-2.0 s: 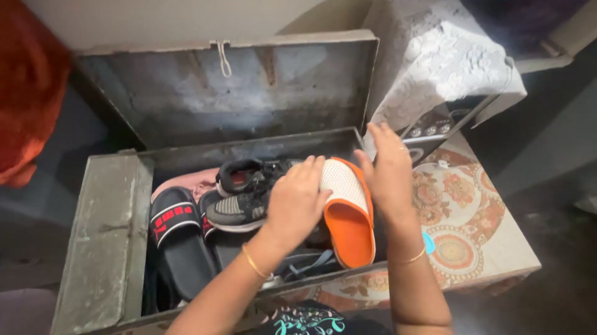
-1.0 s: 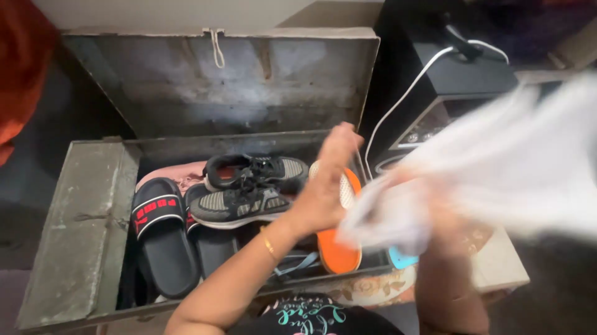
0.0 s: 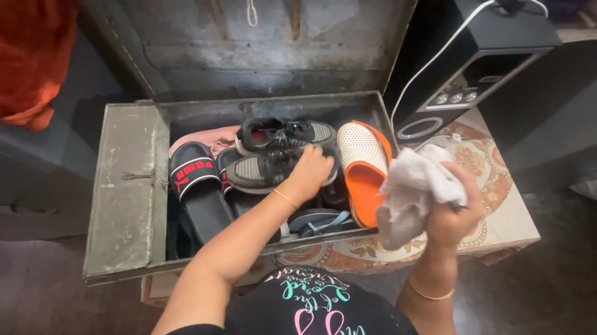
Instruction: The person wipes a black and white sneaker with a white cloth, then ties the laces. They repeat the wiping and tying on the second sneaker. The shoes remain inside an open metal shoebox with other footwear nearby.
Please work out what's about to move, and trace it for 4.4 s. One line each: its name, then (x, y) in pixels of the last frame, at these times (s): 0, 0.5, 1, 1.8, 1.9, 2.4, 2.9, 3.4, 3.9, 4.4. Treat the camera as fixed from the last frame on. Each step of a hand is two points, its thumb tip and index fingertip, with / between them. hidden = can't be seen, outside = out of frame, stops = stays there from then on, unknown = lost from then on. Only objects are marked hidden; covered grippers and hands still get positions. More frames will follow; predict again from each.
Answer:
white lace cloth: (415, 188) (378, 181) (378, 167) (320, 151) (318, 149) (318, 151) (289, 185) (323, 136) (375, 92) (349, 128)
black and white knit sneaker: (278, 170) (296, 170) (299, 169) (293, 171) (290, 170) (323, 120) (299, 106) (307, 128) (322, 134) (314, 137)
left hand: (322, 174)/(323, 167) (261, 188)/(261, 179) (296, 207)/(277, 179) (300, 165)/(304, 162) (304, 178)/(299, 169) (270, 158)/(291, 140) (246, 142)/(294, 160) (274, 163)/(305, 142) (280, 175)/(316, 154) (276, 169)/(312, 143)
right hand: (439, 177)/(445, 165) (391, 171)/(404, 142) (386, 156)/(398, 131) (320, 149)/(318, 122) (320, 148)/(318, 122) (292, 168)/(289, 146) (297, 191)/(296, 173) (332, 144)/(343, 115) (381, 93)/(398, 73) (355, 123)/(364, 103)

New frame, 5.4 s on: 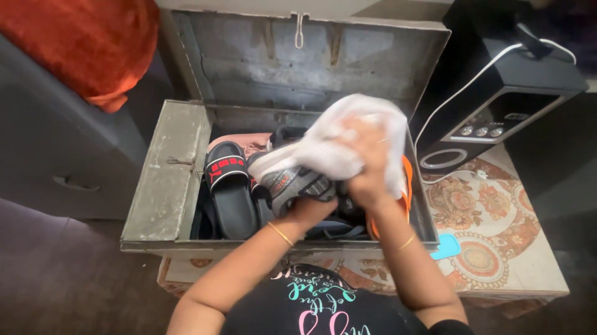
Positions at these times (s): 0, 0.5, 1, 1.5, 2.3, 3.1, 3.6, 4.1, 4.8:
white lace cloth: (350, 135) (346, 148) (349, 143) (337, 135) (321, 160) (360, 124) (374, 108) (316, 156) (297, 152)
black and white knit sneaker: (303, 172) (298, 173) (300, 173) (292, 176) (295, 166) (282, 159) (304, 145) (306, 154) (288, 160)
left hand: (335, 189)/(339, 172) (322, 199)/(324, 188) (311, 197)/(318, 179) (309, 197)/(317, 175) (310, 186)/(311, 172) (301, 168)/(296, 157) (286, 160)/(295, 149) (237, 160)/(292, 144) (222, 164)/(275, 145)
right hand: (336, 158)/(334, 138) (352, 146)/(347, 126) (360, 145)/(357, 129) (343, 134)/(351, 124) (325, 150)/(338, 131) (365, 119)/(369, 104) (369, 118)/(394, 94) (323, 160)/(332, 136) (311, 170)/(313, 147)

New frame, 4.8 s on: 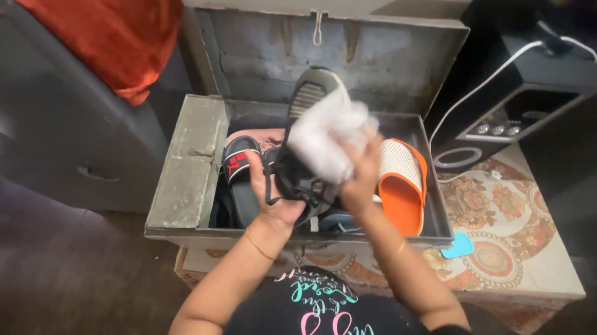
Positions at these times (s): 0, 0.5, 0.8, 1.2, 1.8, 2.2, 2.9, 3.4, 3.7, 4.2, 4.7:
white lace cloth: (328, 135) (332, 127) (303, 182) (357, 184) (374, 159) stops
black and white knit sneaker: (310, 149) (308, 154) (299, 133) (302, 136) (309, 153) (310, 151) (311, 152) (319, 158) (322, 149) stops
left hand: (245, 150)/(297, 134) (246, 148)/(298, 141) (234, 144)/(295, 128) (251, 147)/(293, 131) (310, 186)/(318, 188) (324, 170)/(316, 150) (303, 152)/(308, 157) (260, 144)/(249, 144) (324, 173)/(307, 152) (303, 172)/(298, 170) (314, 182)/(312, 153)
right hand: (332, 159)/(335, 137) (338, 138)/(345, 110) (311, 198)/(313, 183) (383, 185)/(371, 165) (328, 175)/(327, 169) (332, 160)/(328, 157) (313, 173)/(319, 165) (374, 154)/(376, 158) (338, 168)/(353, 169) (336, 172)/(344, 175) (338, 178)/(335, 177)

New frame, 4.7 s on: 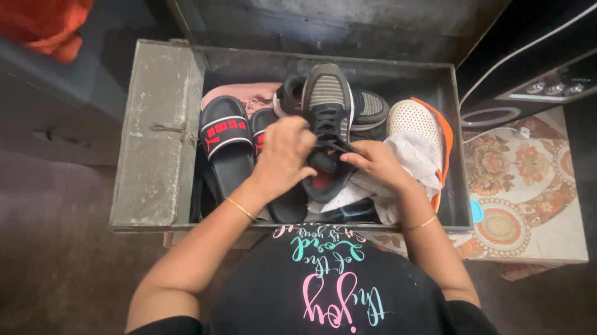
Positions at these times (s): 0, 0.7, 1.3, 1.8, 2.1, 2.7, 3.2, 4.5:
white lace cloth: (410, 167) (410, 167) (456, 167) (357, 189) (359, 184) (369, 212) (372, 202) (362, 190)
black and white knit sneaker: (326, 130) (335, 130) (344, 128) (339, 117) (336, 111) (386, 122) (348, 104) (332, 116)
left hand: (314, 171)/(312, 137) (349, 105)/(334, 101) (358, 113)/(343, 102) (361, 132)/(349, 127) (358, 146)/(355, 140) (373, 133)/(369, 63) (326, 107)/(341, 91) (313, 117)/(327, 98)
right hand: (343, 158)/(340, 153) (373, 129)/(365, 135) (476, 173)/(500, 156) (350, 168)/(343, 156) (335, 152)/(331, 146) (334, 143)/(332, 132) (334, 139)/(335, 121) (322, 174)/(319, 150)

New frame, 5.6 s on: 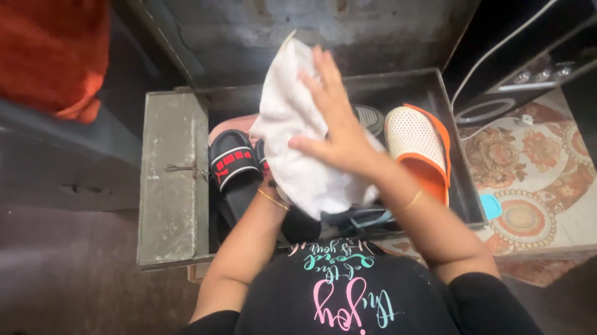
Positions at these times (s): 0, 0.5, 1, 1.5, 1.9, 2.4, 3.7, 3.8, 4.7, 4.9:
white lace cloth: (303, 140) (339, 206) (342, 68) (364, 140) (326, 193) (320, 103) (306, 187) (322, 195) (320, 194) (325, 191)
black and white knit sneaker: hidden (304, 115) (337, 149) (331, 141) (284, 118) (298, 121) (289, 108) (306, 110) (299, 108) (308, 115)
left hand: (262, 109)/(302, 100) (277, 122)/(309, 118) (321, 146)/(340, 123) (304, 137)/(337, 135) (264, 119)/(301, 113) (275, 118)/(291, 122) (267, 112)/(290, 107) (284, 115)/(305, 112) (274, 108)/(303, 102) (284, 106)/(264, 90)
right hand: (291, 141)/(300, 75) (353, 237)/(328, 220) (314, 100)/(319, 83) (372, 89)/(377, 84) (334, 180)/(334, 161) (322, 122)/(312, 96) (309, 208)/(298, 174) (301, 214)/(314, 182) (333, 204)/(322, 179) (325, 209)/(330, 180)

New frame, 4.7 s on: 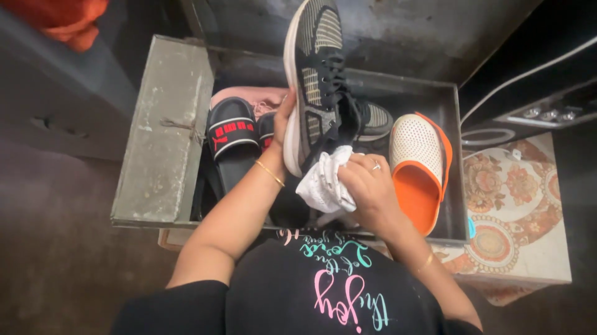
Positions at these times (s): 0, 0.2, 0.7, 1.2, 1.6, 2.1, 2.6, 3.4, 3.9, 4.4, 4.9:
white lace cloth: (326, 184) (334, 182) (338, 184) (346, 185) (337, 171) (332, 178) (337, 183) (339, 192) (340, 194) (463, 183) (439, 203)
black and white knit sneaker: (319, 93) (334, 102) (325, 100) (332, 103) (330, 102) (334, 97) (330, 101) (331, 114) (333, 122) (324, 145) (317, 142)
left hand: (293, 87)/(325, 88) (305, 88)/(286, 65) (342, 141)/(344, 126) (346, 126)/(342, 118) (348, 130)/(341, 121) (346, 134)/(342, 129) (343, 129)/(339, 128) (344, 144)/(341, 141) (344, 146)/(340, 143) (325, 157)/(325, 149) (291, 154)/(291, 142)
right hand: (336, 197)/(334, 170) (329, 201)/(342, 173) (332, 185)/(324, 174) (349, 189)/(343, 172) (341, 163)/(343, 145) (314, 142)/(313, 125) (326, 156)/(328, 153) (330, 173)/(332, 171) (323, 196)/(333, 173) (448, 184)/(464, 159) (340, 185)/(349, 161)

